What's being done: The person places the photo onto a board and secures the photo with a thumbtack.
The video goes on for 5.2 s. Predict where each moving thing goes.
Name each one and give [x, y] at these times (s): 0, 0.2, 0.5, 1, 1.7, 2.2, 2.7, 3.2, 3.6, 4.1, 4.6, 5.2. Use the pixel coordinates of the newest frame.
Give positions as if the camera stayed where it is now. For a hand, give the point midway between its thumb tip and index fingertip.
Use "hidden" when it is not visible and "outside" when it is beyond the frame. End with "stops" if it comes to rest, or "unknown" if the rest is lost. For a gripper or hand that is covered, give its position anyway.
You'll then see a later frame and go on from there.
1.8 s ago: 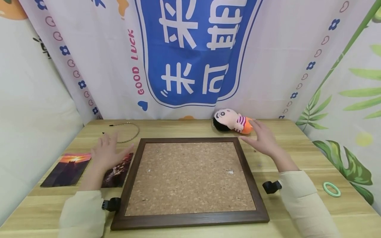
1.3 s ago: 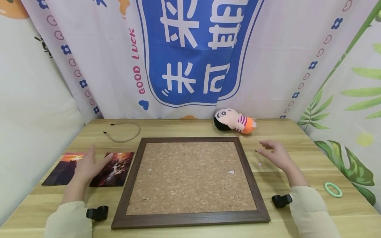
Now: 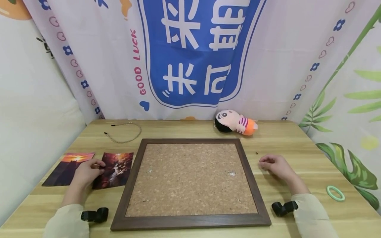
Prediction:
autumn forest stream photo: [114, 170] [113, 169] [109, 166] [111, 150] [164, 136] [201, 143] [224, 156] [226, 160] [227, 159] [226, 159] [227, 159] hidden
white thumbtack: [260, 164] [259, 162] [261, 159] [262, 146] [252, 130] [240, 128] [239, 132] [236, 136] [231, 141] [230, 143] [227, 142] [223, 144]
left hand: [99, 169] [97, 167] [94, 163] [95, 144] [147, 133] [184, 138] [207, 149] [210, 154] [210, 154] [211, 155] [216, 157] unknown
right hand: [254, 163] [255, 160] [255, 158] [256, 144] [245, 130] [234, 128] [232, 132] [230, 136] [225, 140] [225, 142] [222, 141] [218, 143]

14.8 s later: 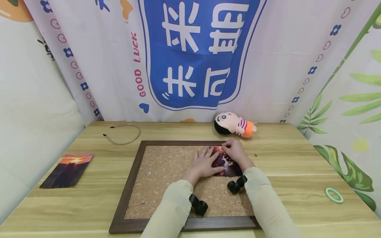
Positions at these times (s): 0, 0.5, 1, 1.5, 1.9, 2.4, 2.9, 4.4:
sunset photo: [67, 171] [67, 171] [67, 171] [67, 171] [67, 171] [67, 171] [70, 170] [111, 158]
dark thumbtack: [255, 155] [255, 155] [255, 155] [255, 155] [255, 155] [255, 155] [256, 154] [250, 144]
right hand: [217, 146] [217, 146] [217, 148] [217, 141] [231, 124] [248, 140] [250, 151] [243, 143]

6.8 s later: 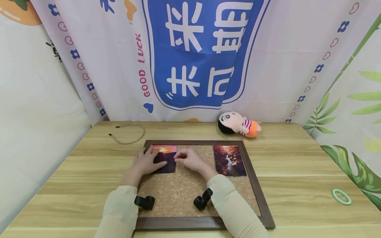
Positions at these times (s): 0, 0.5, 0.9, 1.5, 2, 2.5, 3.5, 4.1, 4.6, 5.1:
dark thumbtack: [175, 159] [176, 154] [168, 143] [163, 146] hidden hidden hidden hidden hidden hidden
right hand: [170, 159] [170, 154] [162, 143] [157, 145] stops

